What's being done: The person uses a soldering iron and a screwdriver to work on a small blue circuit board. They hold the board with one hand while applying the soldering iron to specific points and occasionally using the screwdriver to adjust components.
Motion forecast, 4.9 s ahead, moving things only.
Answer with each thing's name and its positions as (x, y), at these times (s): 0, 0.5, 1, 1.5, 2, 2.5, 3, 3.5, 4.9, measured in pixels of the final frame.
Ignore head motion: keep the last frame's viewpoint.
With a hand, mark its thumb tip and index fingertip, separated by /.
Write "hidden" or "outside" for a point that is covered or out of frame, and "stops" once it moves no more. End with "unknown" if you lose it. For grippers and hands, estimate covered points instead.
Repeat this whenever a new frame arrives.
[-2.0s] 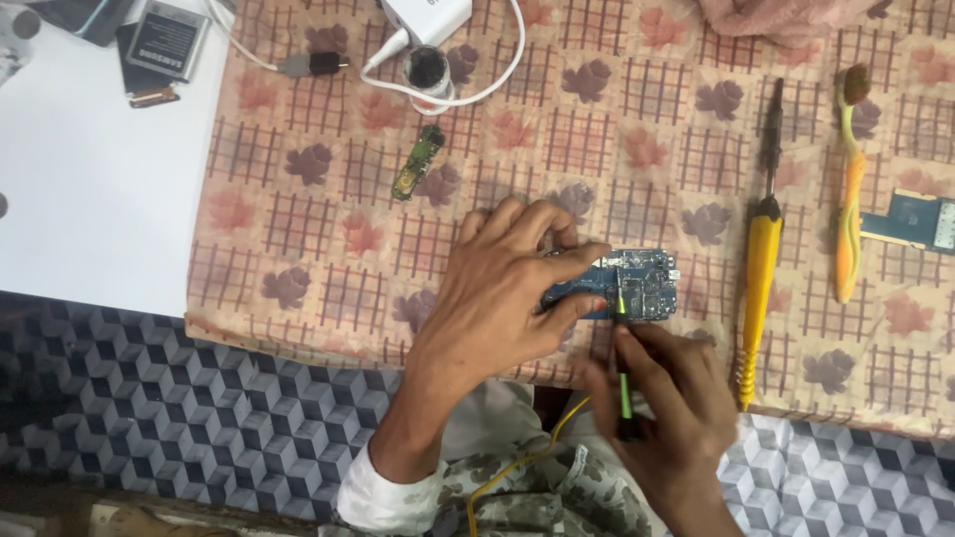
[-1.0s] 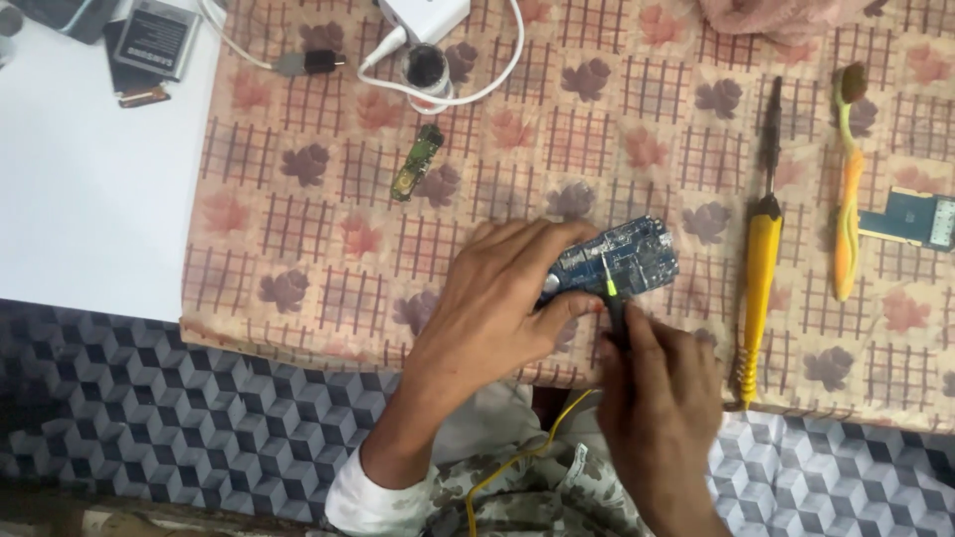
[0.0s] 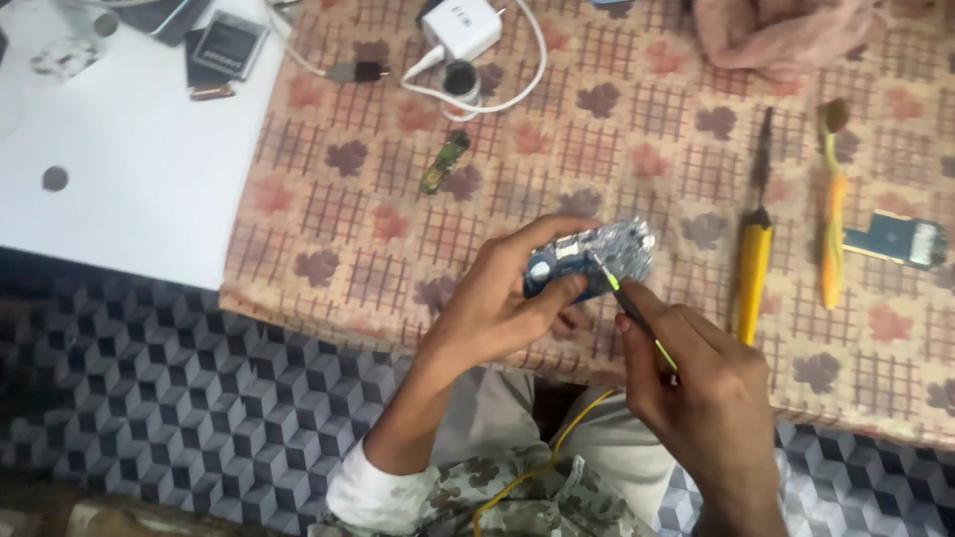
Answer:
small blue circuit board: (591, 261) (592, 272) (620, 261) (620, 264) (606, 268) (602, 274) (601, 276) (600, 276) (595, 281)
black and green screwdriver: (639, 321) (618, 299) (662, 309) (677, 242) (676, 246) (672, 246) (670, 245) (665, 246) (662, 249)
left hand: (584, 282)/(598, 229) (586, 282)/(604, 240) (595, 271)/(607, 222) (597, 265)/(613, 236) (586, 263)/(584, 247) (578, 287)/(568, 268) (562, 258)/(606, 208) (594, 246)/(602, 174) (566, 320)/(564, 274)
right hand: (627, 326)/(619, 287) (626, 319)/(626, 286) (657, 322)/(674, 286) (644, 286)/(659, 237) (624, 276)/(652, 237) (623, 277)/(650, 237) (624, 275)/(647, 240) (628, 276)/(643, 243) (624, 276)/(640, 248)

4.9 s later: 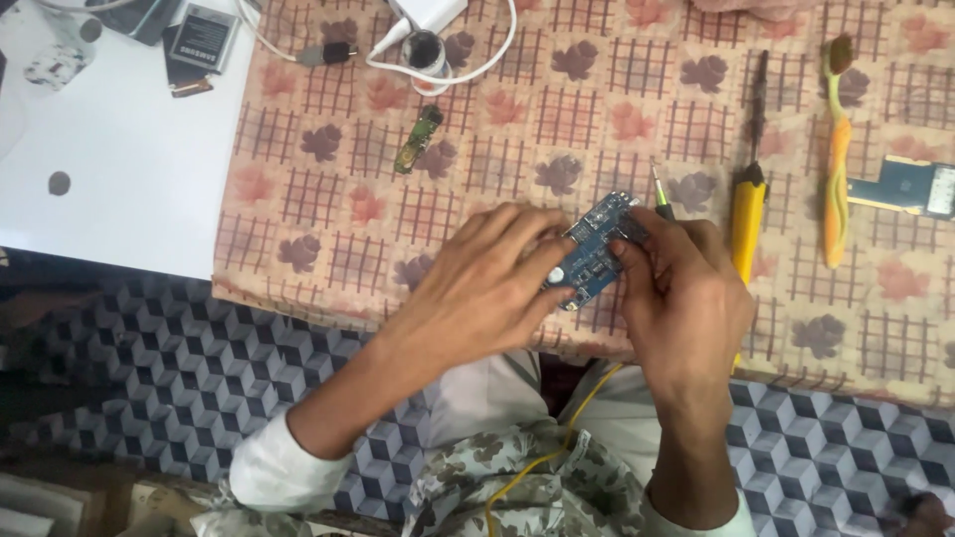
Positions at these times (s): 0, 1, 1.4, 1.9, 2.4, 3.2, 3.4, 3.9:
small blue circuit board: (592, 251) (589, 250) (585, 247) (593, 248) (589, 248) (599, 255) (603, 279) (613, 286)
black and green screwdriver: (664, 212) (658, 213) (662, 209) (612, 301) (584, 280) (580, 299) (600, 332) (592, 326)
small silver metal piece: hidden (566, 243) (562, 240) (566, 233) (563, 234) (573, 242) (582, 262) (588, 268)
left hand: (563, 293)/(560, 244) (555, 102)/outside (564, 299)/(533, 211) (565, 276)/(550, 223) (559, 280)/(551, 223) (565, 298)/(555, 231) (568, 326)/(565, 258) (560, 314)/(565, 271)
right hand: (623, 243)/(640, 212) (620, 247)/(635, 217) (647, 245)/(652, 200) (606, 310)/(613, 279) (588, 292)/(588, 268) (576, 341)/(580, 304) (597, 365)/(608, 318) (578, 354)/(599, 330)

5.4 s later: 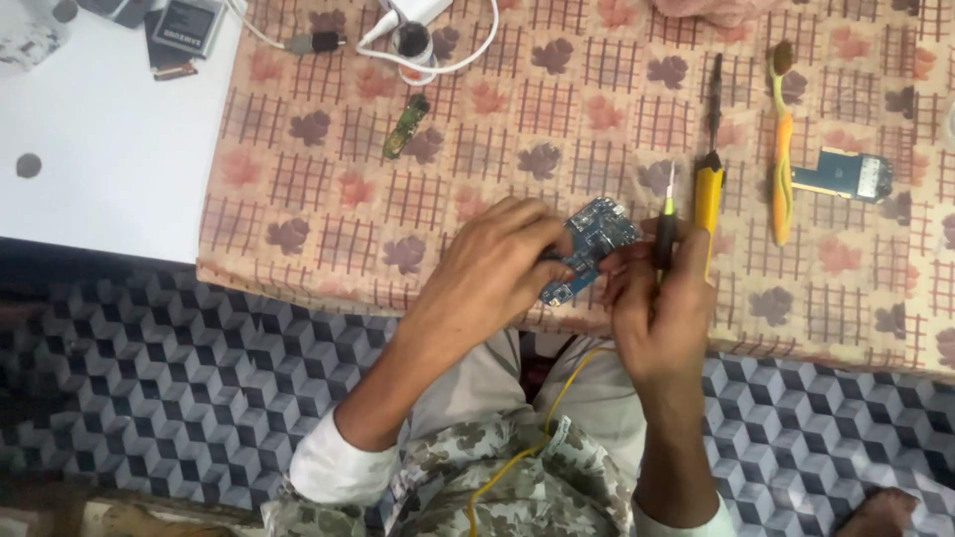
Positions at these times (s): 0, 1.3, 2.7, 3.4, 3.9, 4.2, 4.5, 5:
small blue circuit board: (591, 249) (576, 260) stops
black and green screwdriver: (666, 239) (584, 243) (596, 229) (594, 231) stops
left hand: (556, 274)/(559, 253) (528, 299)/(530, 276) (521, 262)/(550, 239) (538, 288)/(530, 259) (539, 229)/(542, 216) (516, 234)/(535, 209) (491, 249)/(538, 224) (501, 241)/(521, 237)
right hand: (645, 249)/(648, 232) (599, 251)/(614, 247) (595, 232)/(607, 197) (593, 233)/(610, 200) (597, 243)/(611, 205) stops

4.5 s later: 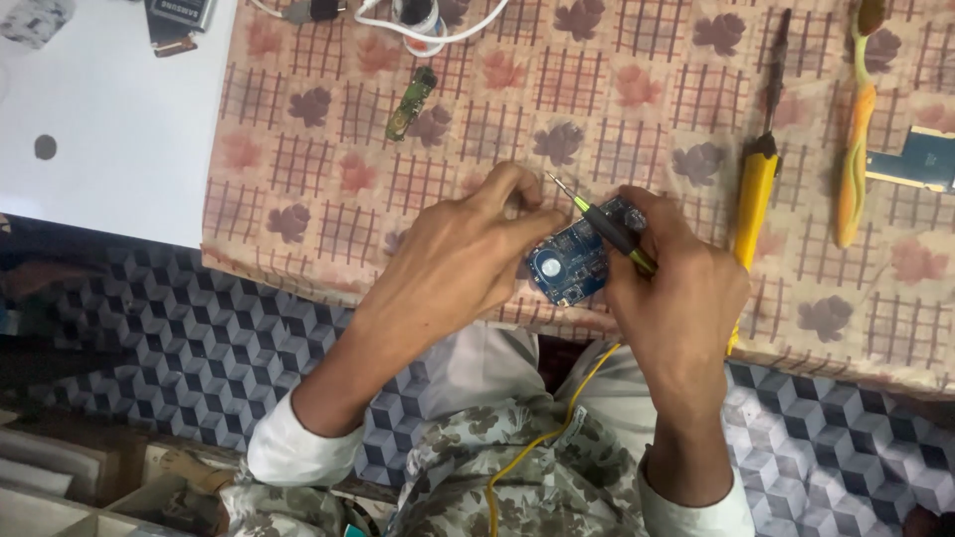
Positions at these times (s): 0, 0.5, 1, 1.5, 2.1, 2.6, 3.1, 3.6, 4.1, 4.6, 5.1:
small blue circuit board: (585, 254) (586, 256) (586, 254) (590, 253) (603, 226) (474, 105) (529, 145) (444, 118) (602, 221) (606, 225) (612, 237)
black and green screwdriver: (612, 231) (608, 230) (616, 223) (646, 239) (715, 267) (817, 302) (818, 307) (848, 341) (689, 313) (642, 292) (642, 301)
left hand: (497, 242)/(551, 215) (507, 234)/(529, 230) (517, 22)/outside (568, 278)/(527, 196) (564, 256)/(558, 198) (424, 163)/(423, 126) (472, 188)/(502, 133) (407, 188)/(388, 144) (567, 215)/(573, 176) (579, 242)/(573, 170) (573, 240)/(588, 194)
right hand: (615, 241)/(631, 192) (613, 241)/(632, 197) (627, 244)/(636, 196) (637, 232)/(647, 205) (736, 285)/(766, 234) (805, 357)/(826, 282) (800, 337)/(823, 291) (848, 348)/(841, 355) (697, 308)/(704, 304) (660, 285)/(654, 279) (662, 297)/(655, 287)

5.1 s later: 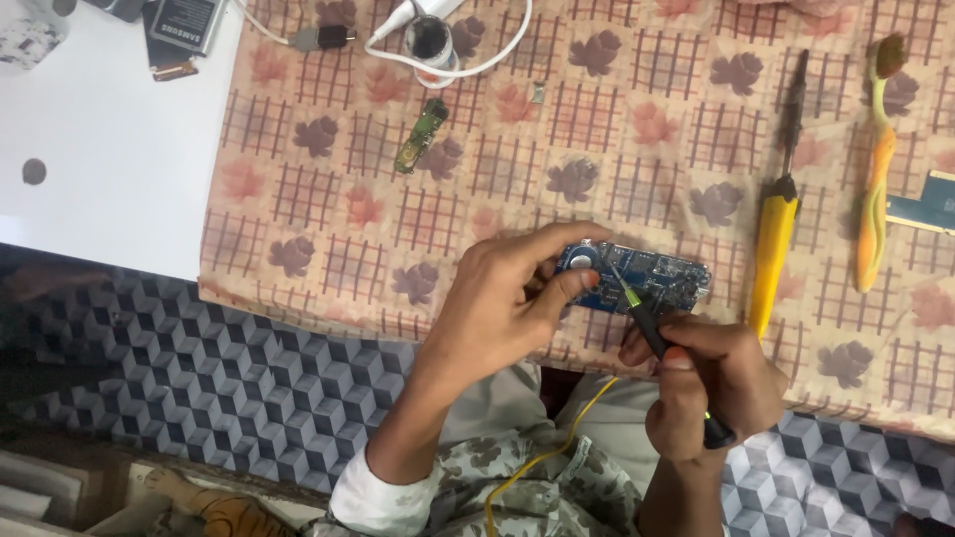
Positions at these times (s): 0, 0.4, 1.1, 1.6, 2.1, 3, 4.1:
small blue circuit board: (633, 279) (631, 290) (629, 282) (580, 194) (516, 173) (568, 213) (605, 262)
black and green screwdriver: (662, 348) (658, 357) (682, 366) (695, 394) (685, 372) (704, 332) (723, 284)
left hand: (589, 279)/(607, 232) (592, 274)/(608, 249) (586, 276)/(607, 235) (527, 221)/(512, 171) (458, 213)/(440, 178) (520, 234)/(509, 185) (570, 257)/(575, 234)
right hand: (686, 347)/(676, 331) (676, 359)/(671, 349) (706, 364)/(702, 355) (709, 388)/(684, 379) (704, 352)/(679, 346) (737, 334)/(718, 332) (672, 283)/(710, 270)

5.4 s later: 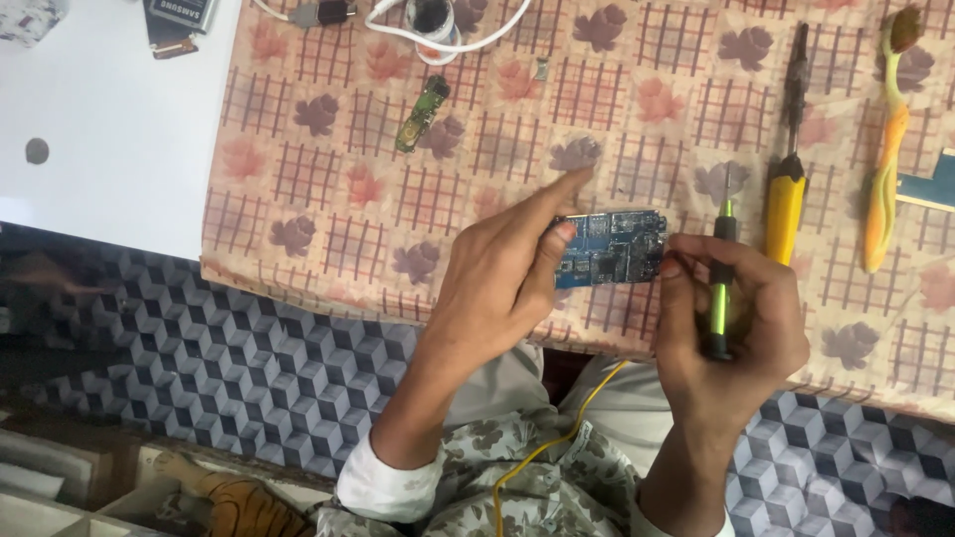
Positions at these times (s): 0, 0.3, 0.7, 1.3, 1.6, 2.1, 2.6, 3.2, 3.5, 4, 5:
black and green screwdriver: (721, 268) (723, 264) (719, 258) (714, 254) (724, 253) (723, 257) (726, 259) (913, 263) (913, 189) (837, 205) (837, 205)
yellow soldering iron: (785, 204) (785, 204) (785, 204) (785, 204) (785, 204) (785, 204) (785, 204) (785, 204) (785, 204) (784, 202) (851, 342)
left hand: (567, 225)/(584, 165) (558, 228)/(568, 146) (565, 237)/(568, 150) (533, 267)/(573, 152) (545, 254)/(566, 146) (562, 238)/(559, 145) (555, 249)/(560, 143) (560, 259)/(564, 147) (578, 273)/(590, 176) (589, 256)/(592, 209) (583, 244)/(595, 205)
right hand: (674, 262)/(706, 248) (655, 266)/(706, 243) (650, 263)/(703, 240) (644, 264)/(694, 236) (655, 262)/(702, 237) (656, 262)/(704, 239) (653, 263)/(705, 241) (781, 262)/(867, 226) (864, 216)/(879, 190) (784, 219)/(798, 199) (889, 371)/(870, 283)

